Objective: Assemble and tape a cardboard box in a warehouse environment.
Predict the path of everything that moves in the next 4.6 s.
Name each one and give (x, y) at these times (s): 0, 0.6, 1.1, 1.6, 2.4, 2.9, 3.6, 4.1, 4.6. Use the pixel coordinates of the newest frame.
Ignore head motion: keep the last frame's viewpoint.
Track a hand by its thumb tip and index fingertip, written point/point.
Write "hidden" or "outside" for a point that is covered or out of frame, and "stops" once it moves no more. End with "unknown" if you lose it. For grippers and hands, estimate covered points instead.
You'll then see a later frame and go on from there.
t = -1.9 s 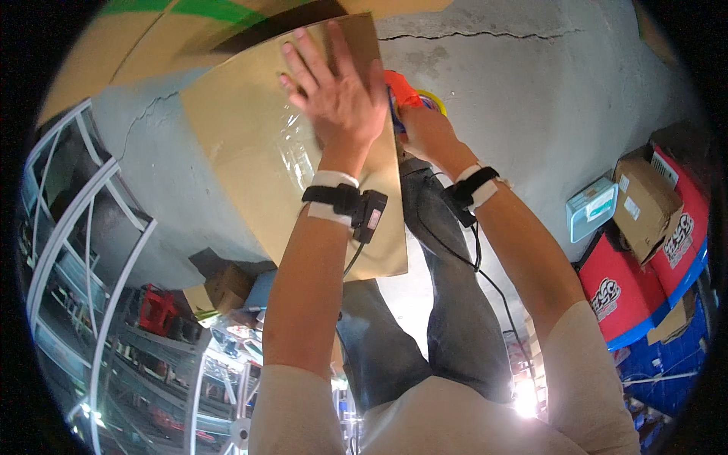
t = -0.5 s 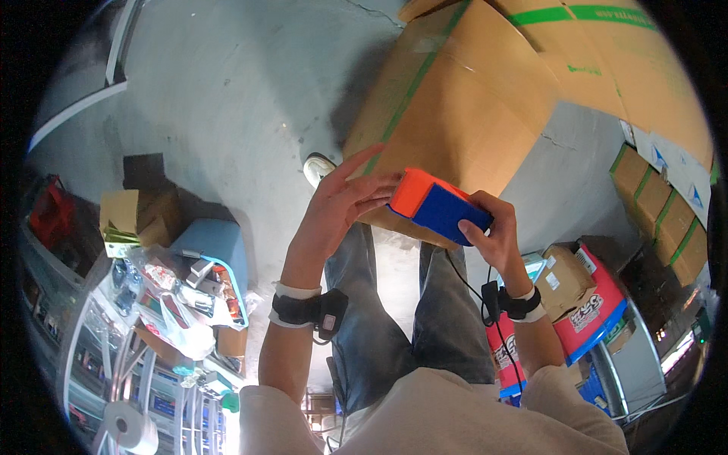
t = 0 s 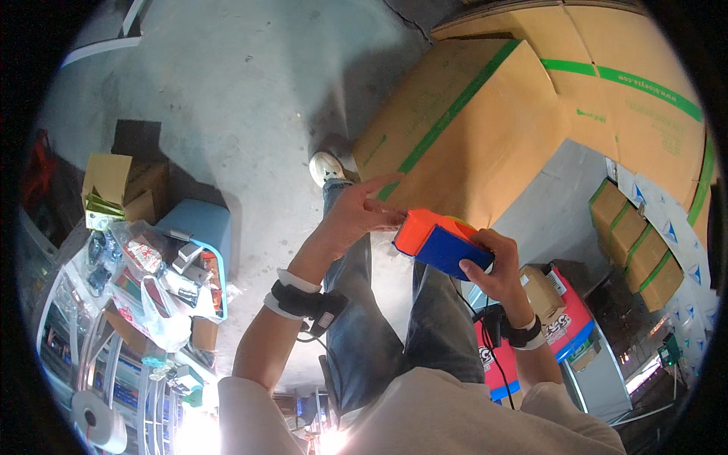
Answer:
orange and blue tape dispenser: (441, 243) (491, 279) (492, 266) (492, 263) (492, 259) (493, 254) (483, 245) (475, 231) (467, 223)
left hand: (401, 214)/(401, 171) (348, 133)/(345, 116) (386, 146)/(373, 112) (399, 153)/(378, 113) (382, 157)/(388, 145) (398, 155)/(399, 143) (393, 157)/(392, 146) (419, 170)/(405, 143) (425, 162)/(418, 133)
right hand: (461, 261)/(469, 240) (505, 291)/(513, 290) (507, 279)/(512, 279) (508, 276)/(512, 277) (506, 268)/(511, 272) (506, 262)/(511, 268) (497, 255)/(503, 256) (480, 239)/(489, 240) (472, 229)/(479, 225)

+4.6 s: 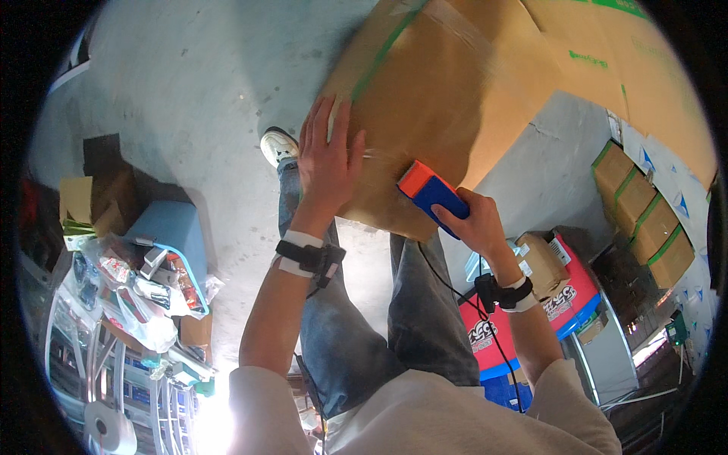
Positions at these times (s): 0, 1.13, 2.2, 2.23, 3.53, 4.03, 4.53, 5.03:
orange and blue tape dispenser: (432, 197) (423, 199) (452, 216) (451, 214) (462, 227) (461, 222) (464, 226) (491, 243)
left hand: (363, 127)/(348, 92) (389, 114)/(397, 79) (400, 120)/(397, 79) (400, 120)/(397, 79) (408, 144)/(404, 104) (413, 145)/(409, 105) (438, 162)/(444, 126) unknown
right hand: (438, 205)/(451, 199) (426, 210)/(443, 203) (457, 229)/(465, 217) (456, 227)/(464, 217) (467, 238)/(472, 224) (469, 234)/(474, 222) (471, 236)/(472, 223) (496, 259)/(499, 245)

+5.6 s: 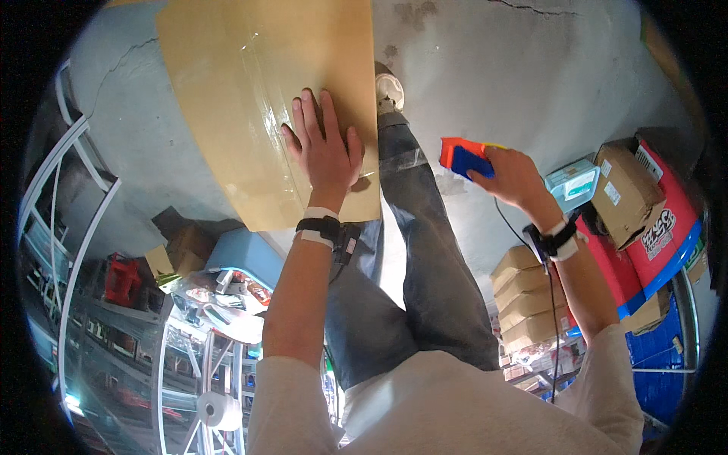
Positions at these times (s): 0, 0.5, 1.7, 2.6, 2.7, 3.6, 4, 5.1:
orange and blue tape dispenser: (470, 158) (473, 166) (490, 178) (495, 178) (493, 173) (456, 144) (467, 146) (397, 137)
left hand: (351, 130)/(323, 96) (349, 115)/(324, 81) (334, 115)/(320, 88) (340, 121)/(320, 90) (347, 118)/(326, 87) (368, 114)/(350, 81) (382, 120)/(352, 82) (383, 128)/(353, 89)
right hand: (475, 176)/(491, 166) (475, 172)/(492, 158) (497, 185)/(510, 170) (503, 193)/(517, 176) (501, 188)/(514, 171) (465, 159)/(481, 138) (476, 157)/(485, 137) (386, 151)/(405, 144)

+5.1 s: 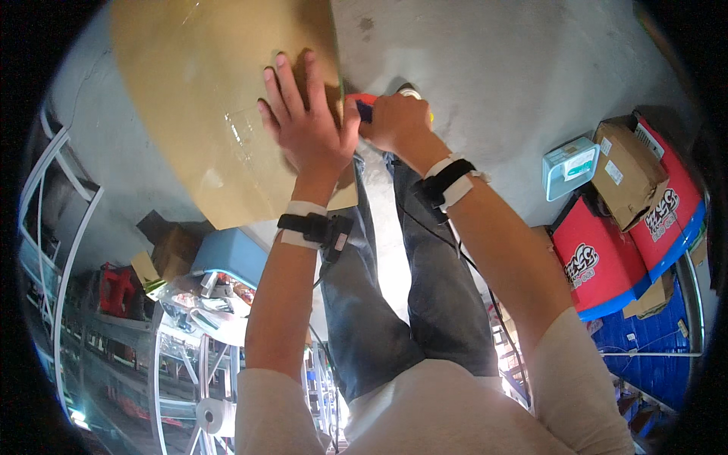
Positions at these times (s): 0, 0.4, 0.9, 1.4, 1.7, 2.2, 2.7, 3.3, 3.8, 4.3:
brown cardboard box with green stripe: (233, 100) (233, 100) (233, 100) (233, 100) (233, 100) (233, 100) (233, 100) (252, 102) (263, 106) (165, 219)
orange and blue tape dispenser: (373, 110) (389, 113) (362, 154) (350, 115) (348, 130) (347, 131) (364, 111) (379, 104) (389, 116) (351, 194)
left hand: (351, 96)/(311, 53) (349, 95)/(302, 57) (332, 102)/(295, 62) unknown
right hand: (362, 126)/(384, 118) (376, 123)/(386, 124) (356, 200)/(362, 175) (353, 150)/(353, 131) (349, 174)/(354, 149) (350, 171)/(352, 142) (310, 155)/(364, 119) (334, 140)/(365, 112) (346, 135)/(359, 113) (314, 243)/(329, 195)

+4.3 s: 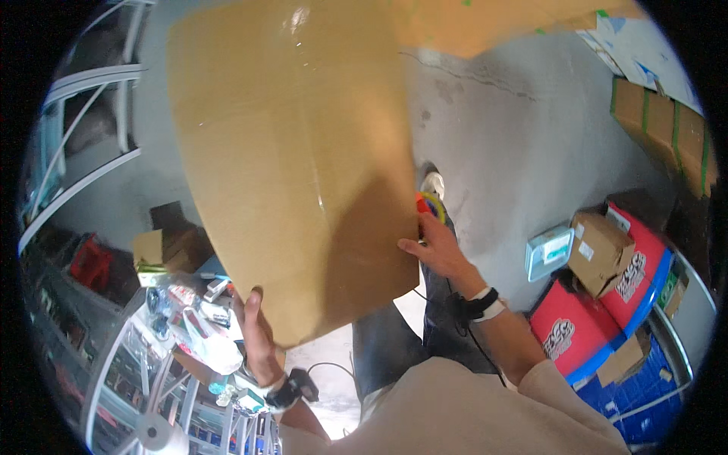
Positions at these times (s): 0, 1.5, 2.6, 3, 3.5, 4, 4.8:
brown cardboard box with green stripe: (301, 165) (190, 252) (349, 212) (448, 323) (398, 328) (349, 328) (310, 348)
left hand: (251, 290)/(245, 271) (271, 309)/(260, 312) (502, 301)/(483, 279) (552, 309)/(535, 305) (491, 306)/(482, 301) (459, 319)/(453, 309) (439, 313)/(437, 302)

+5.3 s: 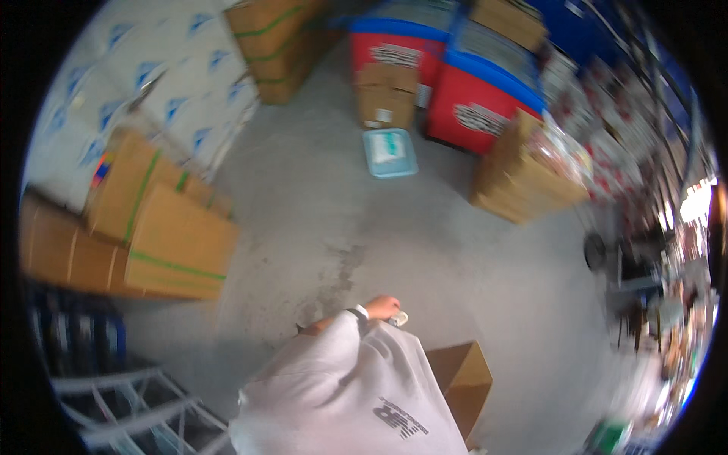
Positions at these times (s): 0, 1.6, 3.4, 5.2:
brown cardboard box with green stripe: (457, 384) (337, 260) (601, 437) (640, 432)
left hand: (394, 306)/(395, 306) (493, 347)/(494, 350) (603, 424)/(605, 422) (643, 417)/(646, 418)
right hand: (448, 390)/(447, 390) (357, 229)/(337, 216) outside (641, 440)/(644, 435)

